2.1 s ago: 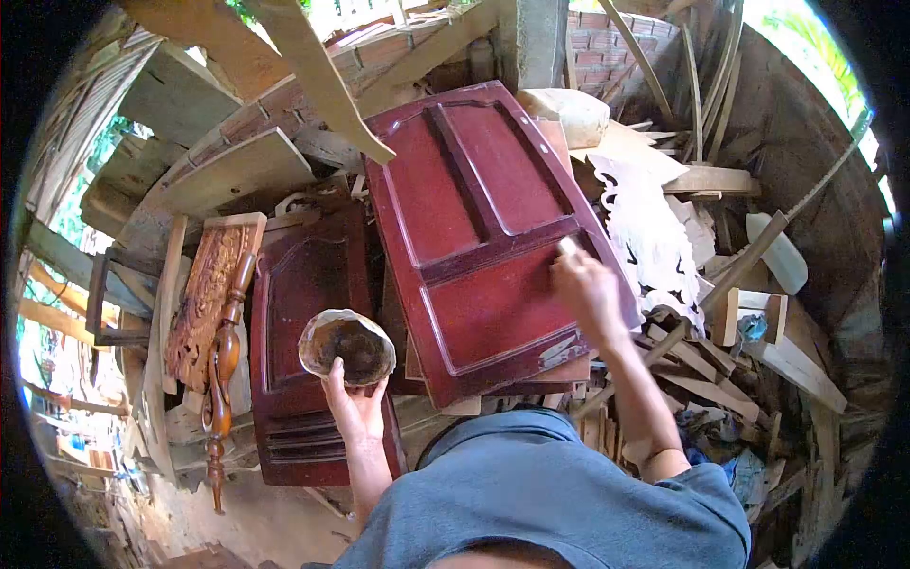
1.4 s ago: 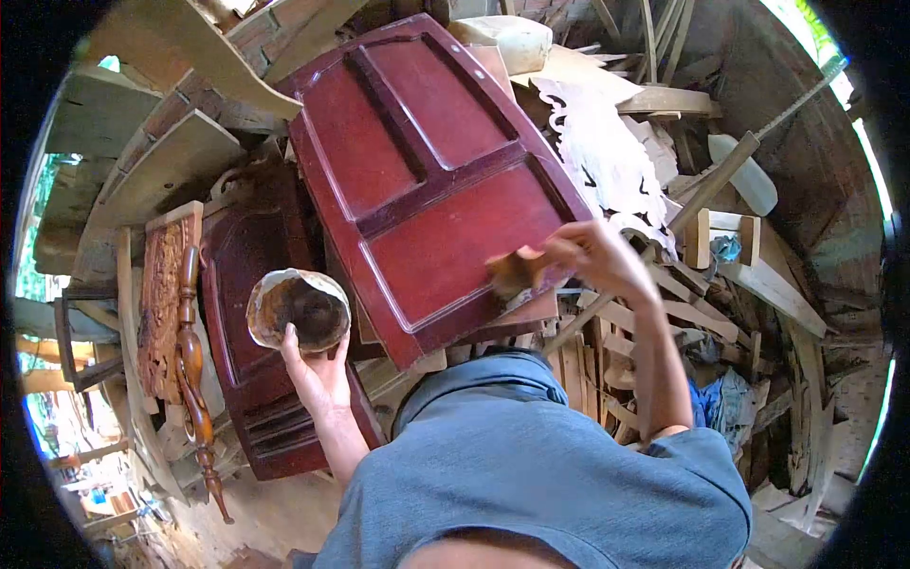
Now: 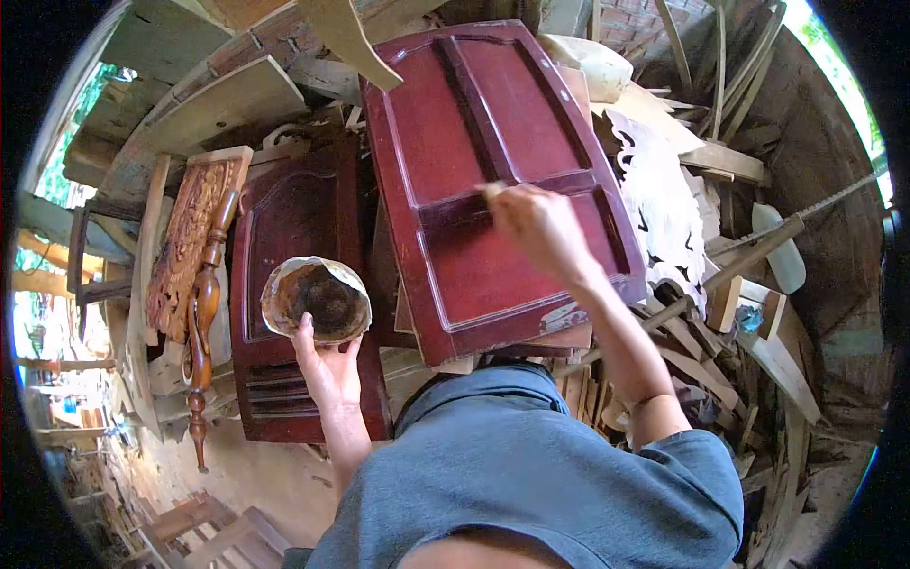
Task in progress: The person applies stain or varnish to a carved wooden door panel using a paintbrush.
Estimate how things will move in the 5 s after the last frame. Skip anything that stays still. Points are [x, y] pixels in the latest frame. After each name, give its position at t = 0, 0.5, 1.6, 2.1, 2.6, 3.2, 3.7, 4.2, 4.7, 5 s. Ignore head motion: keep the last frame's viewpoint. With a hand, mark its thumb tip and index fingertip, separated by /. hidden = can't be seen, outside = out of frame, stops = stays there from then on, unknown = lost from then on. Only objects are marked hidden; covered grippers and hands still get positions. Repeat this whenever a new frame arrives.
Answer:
wooden-handled paintbrush: [495, 195] [555, 182] [505, 170] [547, 158] [546, 140] [521, 78] [484, 96] [501, 86] [503, 63] [493, 41]
stained white plastic container: [317, 300] [305, 310] [299, 316] [309, 315] [313, 313] [358, 256] [414, 234] [422, 232] [410, 234] [419, 234]
left hand: [303, 319]/[302, 302] [290, 329]/[292, 314] [283, 333]/[288, 320] [294, 335]/[296, 320] [298, 331]/[298, 316] [342, 269]/[345, 260] [406, 239]/[370, 233] [413, 242]/[390, 225] [389, 244]/[390, 231] [398, 240]/[393, 227]
right hand: [494, 206]/[497, 201] [563, 164]/[569, 174] [517, 149]/[527, 160] [550, 136]/[553, 150] [555, 133]/[559, 134] [527, 70]/[530, 76] [545, 90]/[536, 85] [579, 87]/[563, 81] [508, 55]/[504, 54] [502, 55]/[496, 49]

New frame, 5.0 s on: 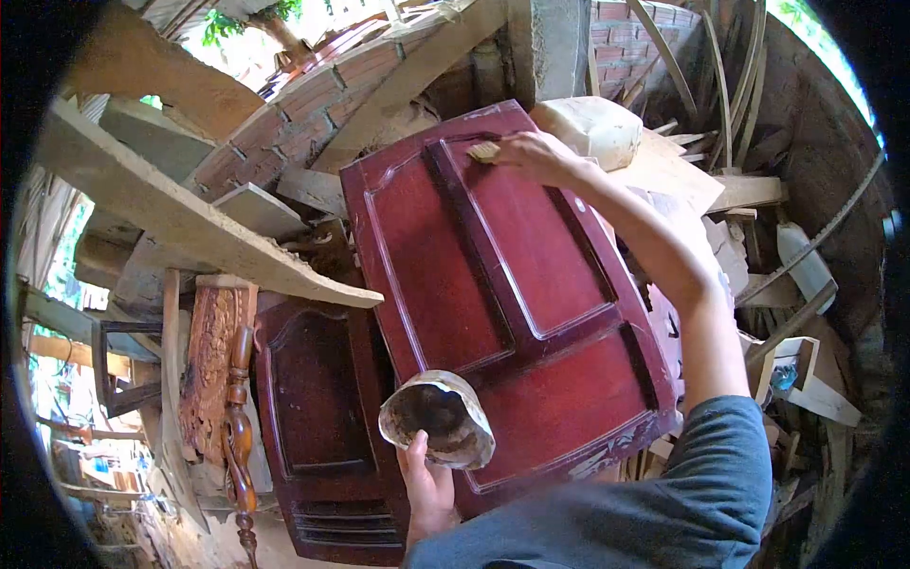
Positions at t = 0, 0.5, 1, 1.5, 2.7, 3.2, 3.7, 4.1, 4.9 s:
wooden-handled paintbrush: [488, 151] [631, 290] [504, 94] [563, 208] [352, 208] [420, 398] [399, 214] [418, 191] [417, 211]
stained white plastic container: [437, 420] [439, 423] [436, 425] [443, 424] [434, 429] [356, 450] [379, 452] [353, 456] [356, 507]
left hand: [415, 435]/[409, 410] [422, 439]/[411, 412] [420, 439]/[416, 416] [426, 442]/[416, 416] [408, 443]/[418, 420] [334, 470]/[343, 439] [363, 469]/[364, 437] [334, 478]/[343, 445] [342, 530]/[345, 498]
right hand: [501, 168]/[492, 160] [644, 269]/[633, 270] [511, 100]/[505, 93] [563, 183]/[560, 185] [366, 226]/[359, 217] [447, 401]/[431, 399] [389, 186]/[391, 186] [428, 206]/[418, 196] [418, 208]/[414, 201]

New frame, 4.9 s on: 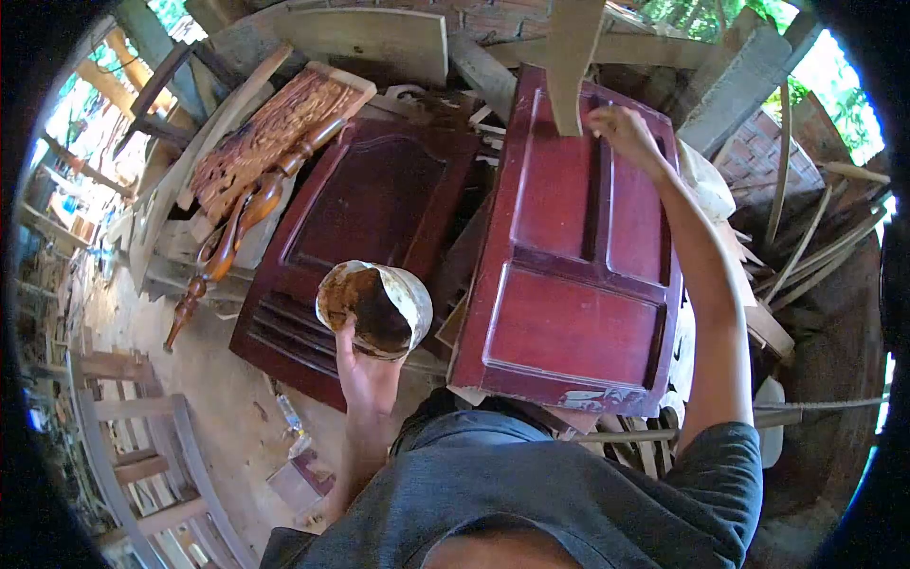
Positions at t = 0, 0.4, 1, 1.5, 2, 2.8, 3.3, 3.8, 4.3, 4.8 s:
wooden-handled paintbrush: [587, 124] [538, 205] [632, 297] [546, 296] [661, 332] [510, 365] [659, 379] [483, 407] [642, 419] [466, 330]
stained white plastic container: [374, 307] [354, 323] [391, 292] [376, 289] [391, 307] [403, 345] [388, 360] [336, 354] [282, 357] [251, 364]
left hand: [344, 321]/[363, 295] [328, 332]/[348, 313] [361, 292]/[385, 279] [347, 293]/[369, 277] [361, 312]/[379, 290] [371, 360]/[387, 323] [356, 376]/[375, 341] [299, 366]/[328, 335] [249, 368]/[276, 340] [224, 379]/[249, 352]
right hand: [592, 122]/[588, 117] [553, 223]/[546, 212] [664, 296]/[657, 297] [552, 317]/[554, 307] [677, 336]/[672, 338] [527, 366]/[528, 359] [678, 376]/[670, 389] [514, 412]/[514, 406] [643, 431]/[639, 427] [471, 360]/[478, 350]

